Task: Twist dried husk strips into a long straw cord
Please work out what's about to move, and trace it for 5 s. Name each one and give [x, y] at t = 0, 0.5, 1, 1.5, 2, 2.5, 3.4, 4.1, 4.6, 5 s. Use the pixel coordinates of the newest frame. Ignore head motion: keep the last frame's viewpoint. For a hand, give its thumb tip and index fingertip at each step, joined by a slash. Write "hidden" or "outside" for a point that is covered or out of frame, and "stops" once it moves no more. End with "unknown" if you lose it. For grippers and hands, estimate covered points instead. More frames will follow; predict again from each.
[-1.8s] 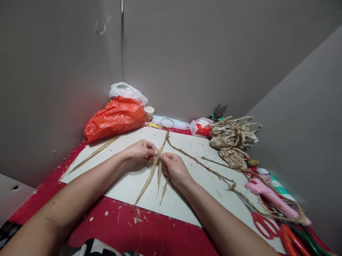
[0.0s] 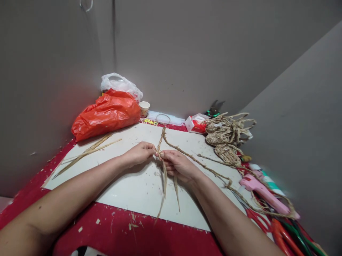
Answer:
narrow dried husk strip: [92, 151] [92, 151] [92, 151] [92, 151] [92, 151] [92, 151] [92, 151] [92, 151] [92, 151] [99, 156]
left hand: [158, 153]/[157, 157] [159, 155]/[155, 159] [159, 156]/[154, 159] [158, 157]/[154, 160] [161, 156]/[156, 158] [161, 156]/[158, 161] [154, 158]/[153, 165] [159, 169]/[158, 165] [158, 201]/[159, 205] [116, 137]/[115, 137]
right hand: [159, 156]/[163, 160] [156, 158]/[160, 163] [159, 161]/[161, 166] [158, 162]/[158, 170] [149, 180]/[158, 191] [159, 150]/[160, 148] [156, 156]/[161, 165] [155, 157]/[165, 166] [155, 161]/[157, 165] [155, 158]/[158, 162]

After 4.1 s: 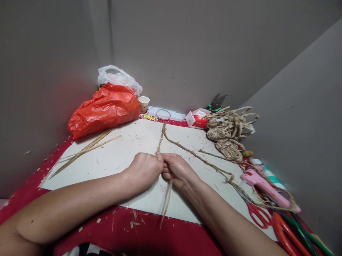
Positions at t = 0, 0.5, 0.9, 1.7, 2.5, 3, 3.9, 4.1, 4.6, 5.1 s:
narrow dried husk strip: [90, 149] [90, 149] [98, 154] [112, 164] [122, 149] [122, 149] [122, 149] [122, 149] [122, 149] [111, 171]
left hand: [160, 165]/[158, 162] [160, 199]/[161, 203] [115, 134]/[114, 134] [142, 142]/[144, 140] [159, 156]/[156, 161] [160, 156]/[153, 159] [162, 157]/[161, 163] [164, 157]/[162, 164] [159, 156]/[156, 162] [130, 145]/[129, 146]
right hand: [156, 154]/[166, 162] [156, 158]/[158, 161] [155, 155]/[159, 159] [155, 154]/[158, 158] [159, 158]/[159, 164] [156, 163]/[157, 172] [158, 152]/[166, 165] [157, 152]/[162, 165] [157, 153]/[166, 161] [158, 152]/[170, 162]

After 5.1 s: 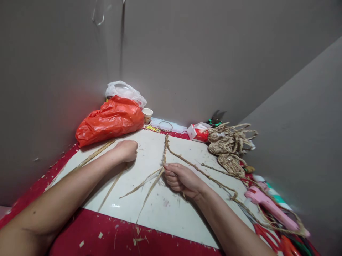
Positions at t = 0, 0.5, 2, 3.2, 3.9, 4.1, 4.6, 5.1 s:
narrow dried husk strip: [115, 181] [147, 206] [167, 201] [170, 212] [169, 213] hidden hidden hidden
left hand: [134, 156]/[133, 156] [162, 173]/[160, 174] [165, 167]/[161, 168] [160, 168]/[165, 170] [160, 171]/[163, 168] [158, 163]/[160, 166] [163, 168]/[162, 177] [161, 171]/[158, 176]
right hand: [163, 165]/[175, 175] [163, 165]/[169, 177] [164, 164]/[170, 176] [163, 169]/[164, 176] [159, 166]/[164, 175] [160, 166]/[162, 173] [161, 169]/[161, 179] [167, 174]/[170, 185]

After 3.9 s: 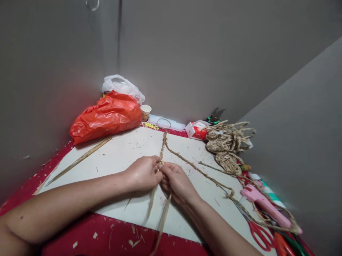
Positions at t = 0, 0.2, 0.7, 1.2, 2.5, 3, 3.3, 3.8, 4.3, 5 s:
braided straw cord: [162, 152] [161, 152] [161, 152] [160, 154] [162, 157] [162, 156] [163, 158] stops
left hand: [158, 169]/[160, 166] [155, 160]/[157, 164] [161, 166]/[159, 175] [158, 169]/[155, 174] [164, 168]/[158, 172] [164, 170]/[159, 176] [161, 173]/[161, 179] [160, 178]/[165, 182] [164, 182]/[168, 182] [163, 174]/[165, 181]
right hand: [157, 164]/[161, 173] [157, 164]/[159, 171] [158, 167]/[158, 176] [164, 172]/[167, 183] [169, 169]/[168, 180] [161, 168]/[169, 180] [162, 172]/[165, 178] [161, 171]/[169, 183] [161, 174]/[167, 180] [164, 175]/[165, 182]

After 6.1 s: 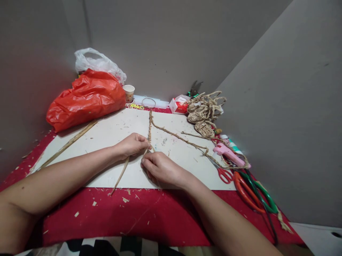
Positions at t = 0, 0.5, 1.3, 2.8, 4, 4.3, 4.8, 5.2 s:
braided straw cord: [150, 133] [149, 130] [148, 133] [147, 132] [142, 135] [144, 134] [147, 134] [150, 133]
wide dried husk strip: [68, 144] [68, 144] [68, 144] [68, 144] [68, 144] [68, 144] [68, 144] [81, 150]
left hand: [153, 146]/[149, 150] [153, 142]/[148, 146] [148, 149]/[145, 155] [147, 148]/[145, 153] [146, 148]/[143, 153] [143, 148]/[145, 153] [148, 163]/[149, 159] [107, 121]/[104, 125]
right hand: [142, 162]/[150, 173] [152, 137]/[150, 146] [148, 144]/[154, 153] [153, 146]/[155, 153] [141, 145]/[146, 155] [145, 145]/[153, 153] [146, 148]/[150, 154] [148, 147]/[151, 149]

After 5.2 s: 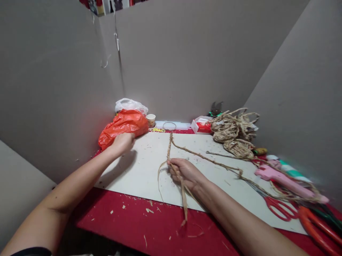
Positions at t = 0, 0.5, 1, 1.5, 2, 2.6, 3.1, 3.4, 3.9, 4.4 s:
wide dried husk strip: [116, 165] [130, 171] [159, 192] [160, 194] [160, 194] [151, 183] [138, 171] [131, 165] [123, 158] [123, 158]
left hand: [136, 142]/[134, 145] [140, 152]/[140, 149] [170, 163]/[163, 164] [168, 165]/[164, 164] [165, 164]/[165, 165] [159, 145]/[156, 147] [105, 124]/[104, 123] [150, 158]/[152, 153] [170, 161]/[169, 165] [171, 161]/[165, 164]

